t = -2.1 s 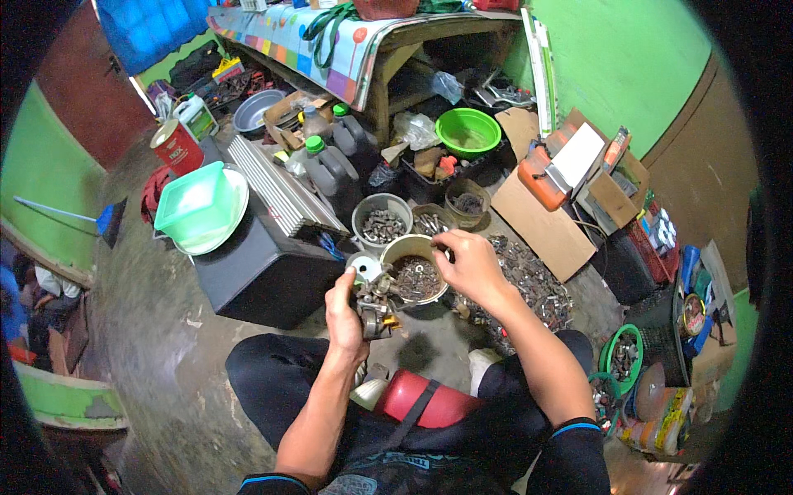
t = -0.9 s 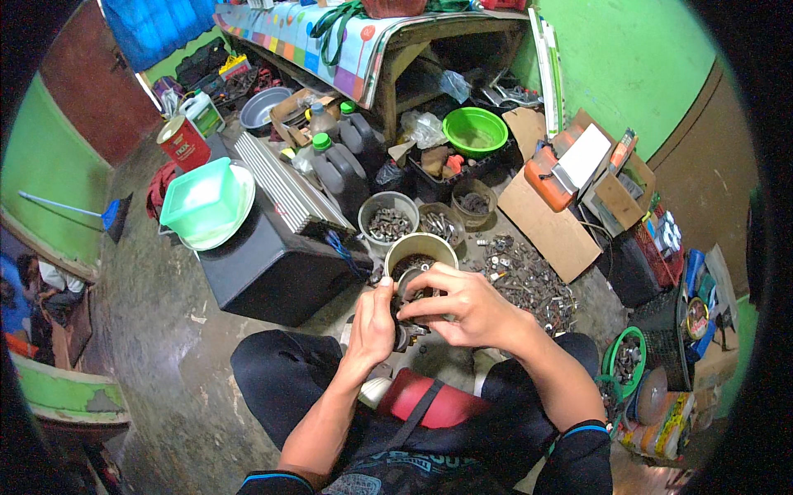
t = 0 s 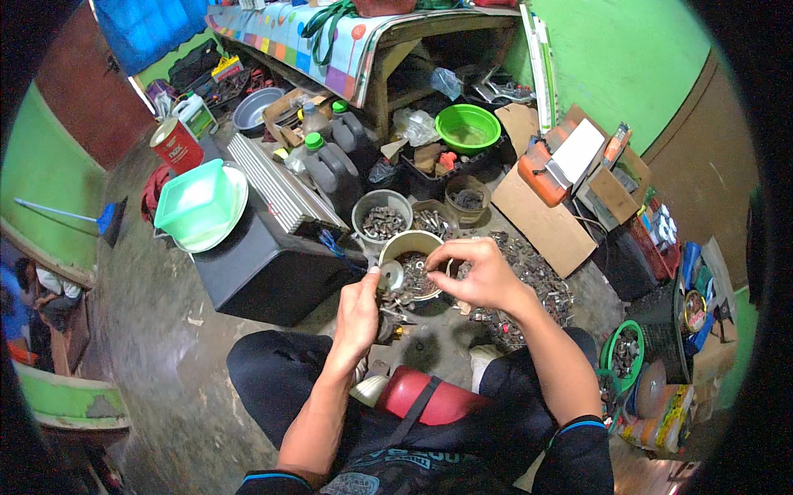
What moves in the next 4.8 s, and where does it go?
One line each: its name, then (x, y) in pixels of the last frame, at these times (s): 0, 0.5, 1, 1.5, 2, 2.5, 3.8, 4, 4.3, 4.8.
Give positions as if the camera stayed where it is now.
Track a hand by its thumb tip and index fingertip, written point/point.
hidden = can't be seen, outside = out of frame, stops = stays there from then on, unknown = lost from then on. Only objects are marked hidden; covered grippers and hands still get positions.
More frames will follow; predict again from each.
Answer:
left hand: (373, 269)/(390, 288) (364, 277)/(382, 293) (380, 280)/(399, 291) (381, 278)/(398, 297) (372, 273)/(392, 289) (372, 272)/(392, 290) (355, 269)/(385, 275) (353, 270)/(387, 278) (374, 270)/(397, 288) (385, 273)/(397, 301)
right hand: (435, 278)/(433, 268) (433, 276)/(428, 259) (411, 318)/(413, 296) (414, 316)/(412, 300) (410, 312)/(403, 290) (411, 298)/(413, 284) (429, 279)/(420, 266) (427, 297)/(416, 282) (417, 318)/(401, 300) (418, 322)/(411, 305)

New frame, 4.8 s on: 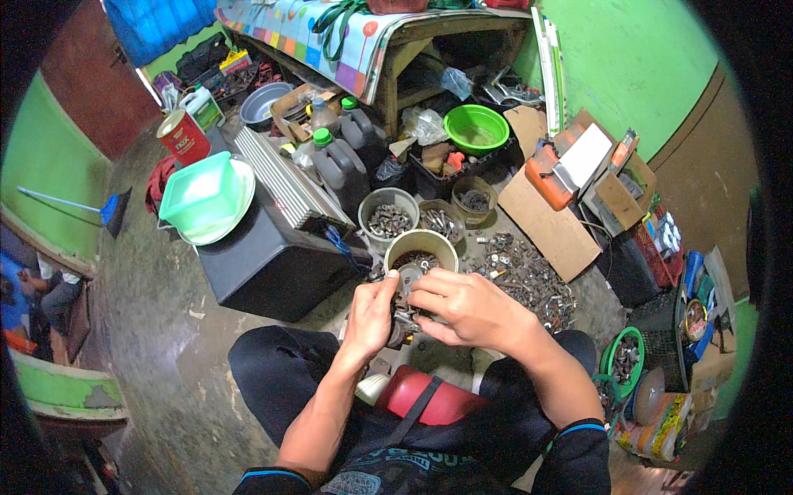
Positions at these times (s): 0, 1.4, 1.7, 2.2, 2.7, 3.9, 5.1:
handful of scrap metal parts: (401, 312) (388, 298) (387, 298) (388, 297) (388, 298) (343, 284) (390, 298)
thick round metal bearing: hidden (377, 321) (376, 321) (378, 322) (373, 324) (340, 305) (382, 325)
left hand: (393, 272)/(403, 299) (358, 264)/(383, 262) (360, 264)/(385, 263) (362, 263)/(390, 262) (361, 264)/(387, 261) (311, 265)/(338, 250) (359, 262)/(391, 265)
right hand: (424, 322)/(418, 304) (446, 252)/(446, 238) (440, 255)/(440, 239) (422, 291)/(419, 277) (439, 256)/(434, 243) (436, 278)/(430, 266) (433, 285)/(430, 269)

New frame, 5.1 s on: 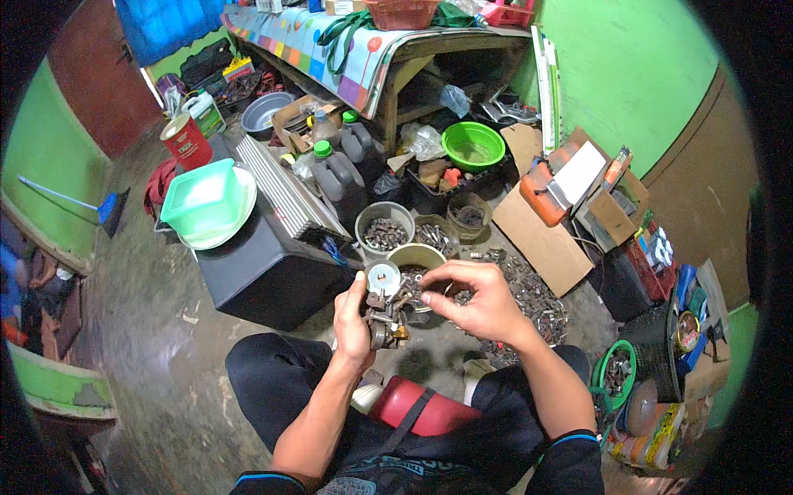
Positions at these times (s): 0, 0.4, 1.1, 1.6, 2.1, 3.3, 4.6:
handful of scrap metal parts: (387, 308) (397, 311) (383, 310) (366, 304) (352, 299) (393, 315) (342, 295)
thick round metal bearing: (378, 334) (389, 340) (383, 339) (368, 331) (351, 322) (386, 341) (341, 316)
left hand: (357, 272)/(388, 277) (371, 279)/(402, 286) (357, 279)/(385, 284) (335, 275)/(362, 280) (320, 273)/(345, 264) (371, 278)/(396, 288) (312, 275)/(337, 266)
right hand: (429, 296)/(426, 281) (422, 308)/(422, 294) (410, 310)/(405, 296) (467, 272)/(466, 259) (457, 273)/(455, 264) (429, 307)/(419, 292) (469, 252)/(467, 241)

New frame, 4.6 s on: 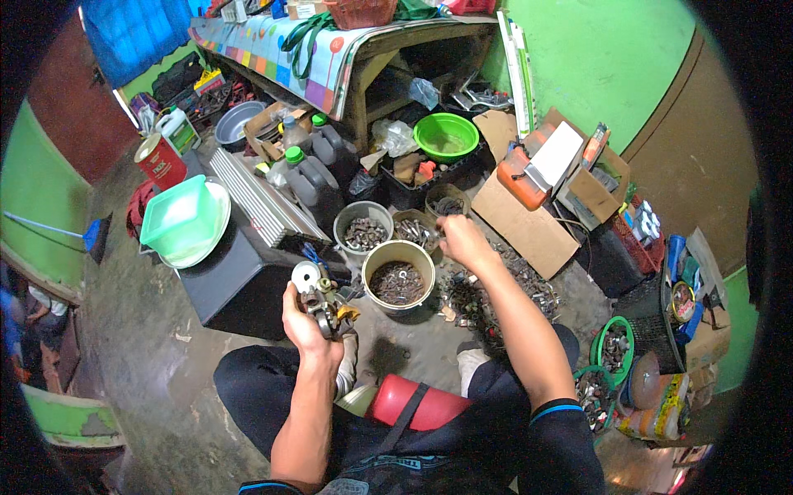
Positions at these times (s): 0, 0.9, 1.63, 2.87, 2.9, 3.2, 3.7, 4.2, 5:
handful of scrap metal parts: (321, 301) (369, 313) (345, 307) (346, 305) (347, 306) (350, 307) (344, 306) (343, 306) (352, 298)
thick round metal bearing: (322, 322) (366, 342) (346, 332) (349, 328) (349, 329) (357, 334) (348, 330) (348, 329) hidden
flat silver metal tab: hidden hidden hidden hidden hidden (361, 323) (387, 290) (383, 276) (427, 297)
small round metal bushing: hidden (381, 305) (403, 265) hidden hidden hidden hidden hidden hidden
left hand: (289, 284)/(313, 272) (339, 282)/(368, 285) (310, 283)/(332, 277) (310, 281)/(334, 272) (311, 281)/(335, 272) (314, 283)/(348, 284) (313, 281)/(337, 276) (310, 284)/(332, 275) (332, 274)/(357, 267)
right hand: (447, 244)/(444, 233) (396, 317)/(385, 296) (412, 275)/(410, 262) (388, 298)/(386, 282) (387, 305)/(385, 286) (375, 338)/(367, 313) (392, 295)/(390, 280) (398, 268)/(393, 260) (431, 306)/(426, 286)

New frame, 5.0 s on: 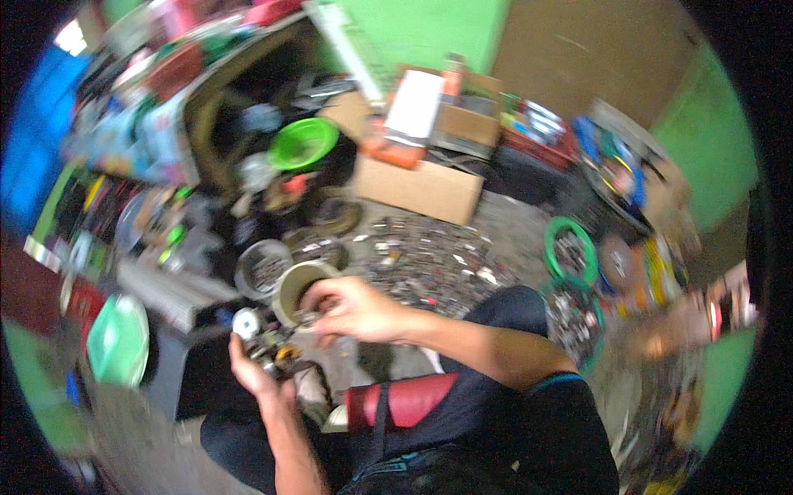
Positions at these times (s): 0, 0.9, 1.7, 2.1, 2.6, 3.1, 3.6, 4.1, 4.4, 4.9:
handful of scrap metal parts: (264, 345) (320, 288) (276, 271) (272, 327) (268, 336) (271, 332) (270, 330) (266, 327) (264, 328) (269, 335)
left hand: (237, 333)/(254, 316) (309, 270)/(325, 260) (241, 259)/(264, 243) (237, 322)/(255, 301) (234, 331)/(250, 311) (247, 320)/(259, 308) (247, 326)/(262, 317) (251, 320)/(253, 311) (261, 313)/(254, 311) (254, 320)/(258, 320)
right hand: (315, 328)/(305, 310) (568, 334)/(572, 331) (403, 161)/(399, 146) (300, 328)/(284, 310) (292, 344)/(269, 330) (293, 353)/(271, 320) (298, 348)/(271, 324) (300, 347)/(270, 332) (299, 353)/(269, 341) (298, 360)/(274, 351)

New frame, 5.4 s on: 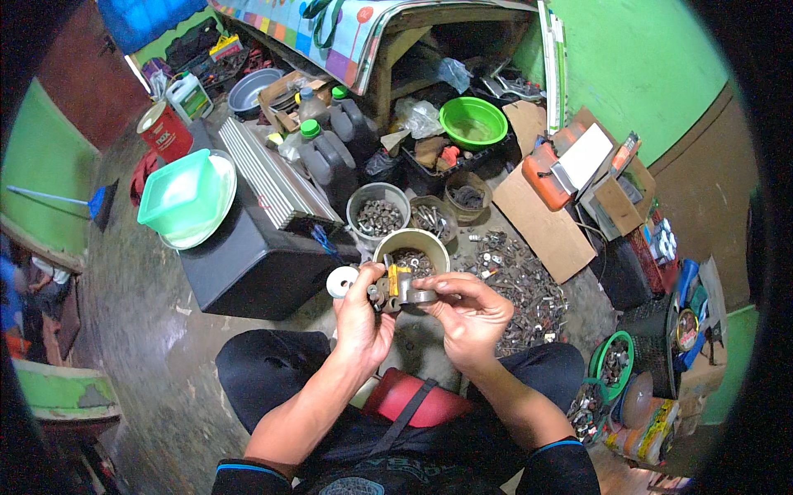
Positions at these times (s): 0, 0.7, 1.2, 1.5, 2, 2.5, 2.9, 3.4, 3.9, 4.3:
handful of scrap metal parts: (382, 288) (356, 279) (366, 279) (372, 281) (386, 300) (398, 303) (396, 303) (396, 303) stops
thick round metal bearing: (421, 296) (491, 222) (476, 208) hidden hidden hidden hidden hidden hidden hidden
left hand: (376, 264)/(376, 263) (351, 253)/(352, 250) (356, 254)/(361, 253) (363, 253)/(369, 252) (363, 262)/(381, 264) (398, 273)/(395, 265) (402, 286)/(386, 270) (402, 287)/(390, 275) (410, 289)/(394, 273) (409, 288)/(395, 270)
right hand: (426, 302)/(433, 289) (494, 228)/(499, 218) (477, 210)/(482, 207) (484, 204)/(484, 200) (446, 292)/(451, 269) (418, 337)/(432, 294) (412, 335)/(424, 295) (413, 333)/(423, 290) (419, 337)/(430, 292) (417, 331)/(428, 290)

